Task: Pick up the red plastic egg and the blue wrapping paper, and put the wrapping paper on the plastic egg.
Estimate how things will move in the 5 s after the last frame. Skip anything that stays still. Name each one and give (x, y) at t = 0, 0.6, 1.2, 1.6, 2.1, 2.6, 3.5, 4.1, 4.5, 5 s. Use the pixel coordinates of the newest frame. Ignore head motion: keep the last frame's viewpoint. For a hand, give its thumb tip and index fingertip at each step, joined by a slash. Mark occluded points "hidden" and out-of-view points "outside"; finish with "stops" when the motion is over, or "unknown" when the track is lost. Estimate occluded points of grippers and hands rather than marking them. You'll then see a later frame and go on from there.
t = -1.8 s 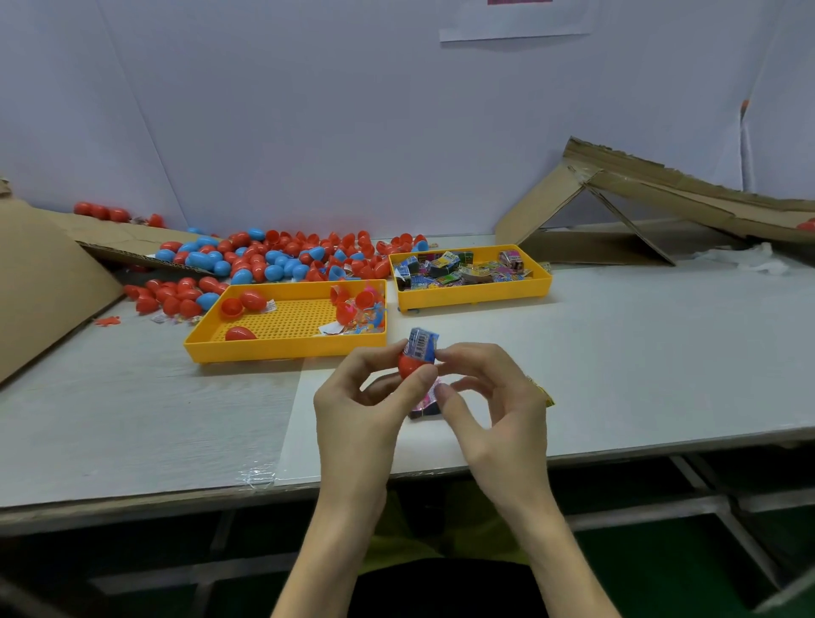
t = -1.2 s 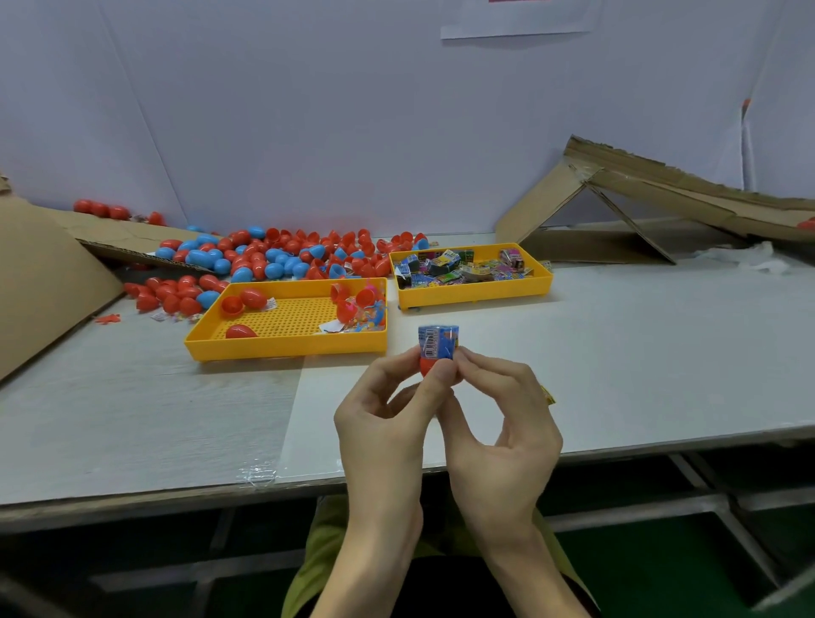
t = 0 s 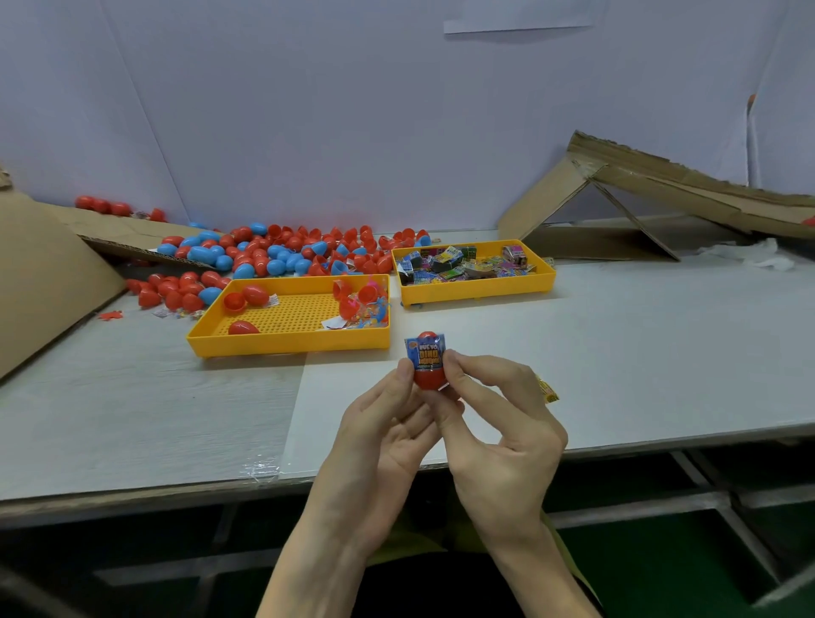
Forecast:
red plastic egg: (429, 363) (417, 369) (416, 373) (422, 374) (417, 372) (415, 369) (416, 367) (422, 362) (423, 362) (433, 370)
blue wrapping sleeve: (425, 353) (411, 353) (411, 358) (418, 355) (413, 360) (411, 360) (416, 362) (421, 359) (424, 361) (427, 370)
left hand: (406, 362)/(443, 349) (406, 373)/(442, 369) (400, 370)/(439, 366) (415, 368)/(438, 357) (399, 376)/(440, 367) (397, 371)/(441, 361) (399, 372)/(409, 351) (422, 378)/(415, 358) (409, 369)/(415, 360) (425, 387)/(414, 352)
right hand: (436, 387)/(453, 347) (420, 391)/(431, 348) (417, 397)/(429, 356) (426, 391)/(429, 354) (420, 395)/(437, 349) (424, 395)/(435, 353) (420, 391)/(427, 341) (436, 392)/(446, 345) (431, 393)/(454, 350) (435, 375)/(437, 341)

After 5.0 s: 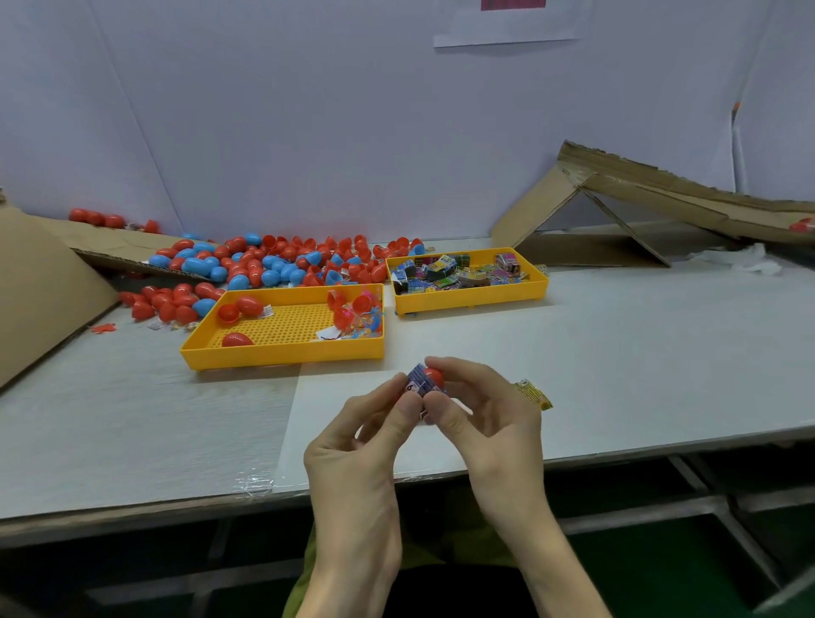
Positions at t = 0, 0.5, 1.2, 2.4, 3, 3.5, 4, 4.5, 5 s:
red plastic egg: (425, 381) (421, 390) (417, 380) (399, 401) (399, 404) (412, 405) (408, 398) (398, 393) (394, 385)
blue wrapping sleeve: (419, 381) (420, 390) (420, 382) (399, 402) (404, 404) (420, 404) (412, 387) (398, 389) (394, 385)
left hand: (417, 398)/(406, 363) (399, 393)/(395, 366) (411, 392)/(408, 376) (378, 403)/(385, 391) (360, 386)/(362, 389) (401, 425)/(411, 370) (415, 424)/(409, 373) (407, 419)/(393, 385) (396, 409)/(387, 374)
right hand: (427, 386)/(428, 352) (411, 402)/(433, 370) (426, 396)/(437, 374) (412, 411)/(421, 378) (423, 403)/(429, 368) (441, 389)/(437, 357) (405, 412)/(414, 384) (400, 417)/(399, 397) (403, 412)/(411, 381)

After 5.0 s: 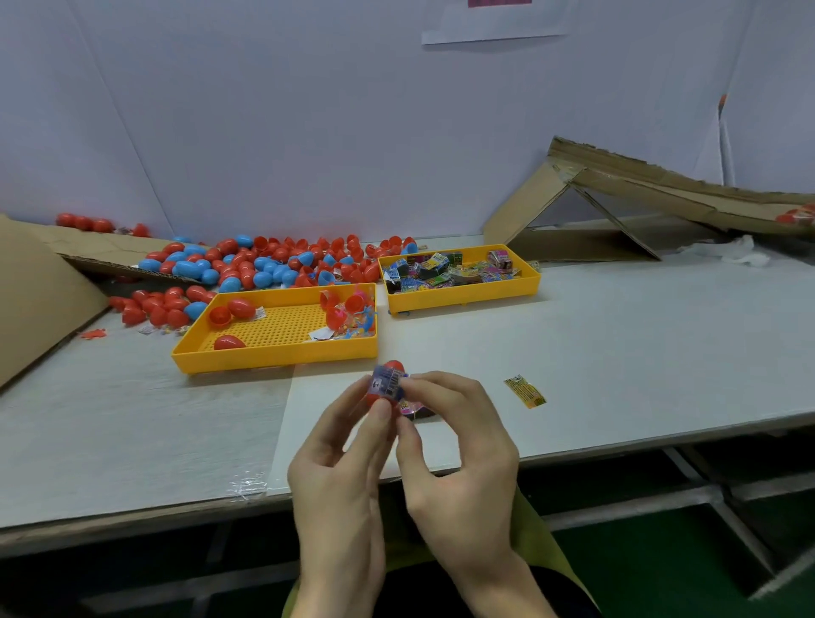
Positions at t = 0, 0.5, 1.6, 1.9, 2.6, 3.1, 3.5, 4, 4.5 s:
red plastic egg: (386, 384) (401, 383) (421, 382) (417, 402) (389, 432) (404, 452) (402, 436) (398, 438) (402, 413)
blue wrapping sleeve: (386, 384) (399, 383) (420, 378) (416, 407) (393, 432) (410, 447) (404, 433) (402, 434) (405, 413)
left hand: (388, 408)/(379, 373) (404, 407)/(393, 376) (405, 395)/(431, 373) (389, 392)/(420, 378) (387, 468)/(388, 396) (375, 441)/(394, 429) (370, 437)/(383, 423) (361, 446)/(373, 432) (401, 428)/(396, 361)
right hand: (395, 411)/(403, 380) (414, 408)/(413, 375) (430, 404)/(440, 368) (444, 389)/(425, 368) (419, 412)/(407, 403) (425, 412)/(407, 407) (423, 409)/(400, 399) (413, 409)/(400, 402) (430, 397)/(410, 389)

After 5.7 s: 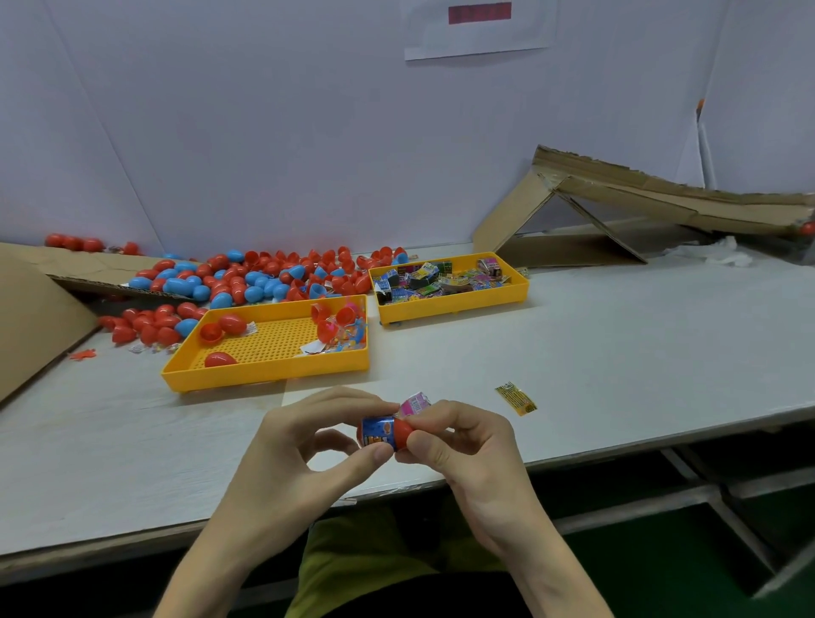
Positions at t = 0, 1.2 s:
red plastic egg: (390, 433) (599, 135)
blue wrapping sleeve: (378, 432) (595, 135)
left hand: (394, 450)/(400, 405) (414, 422)/(423, 366)
right hand: (403, 430)/(399, 420) (520, 183)/(509, 185)

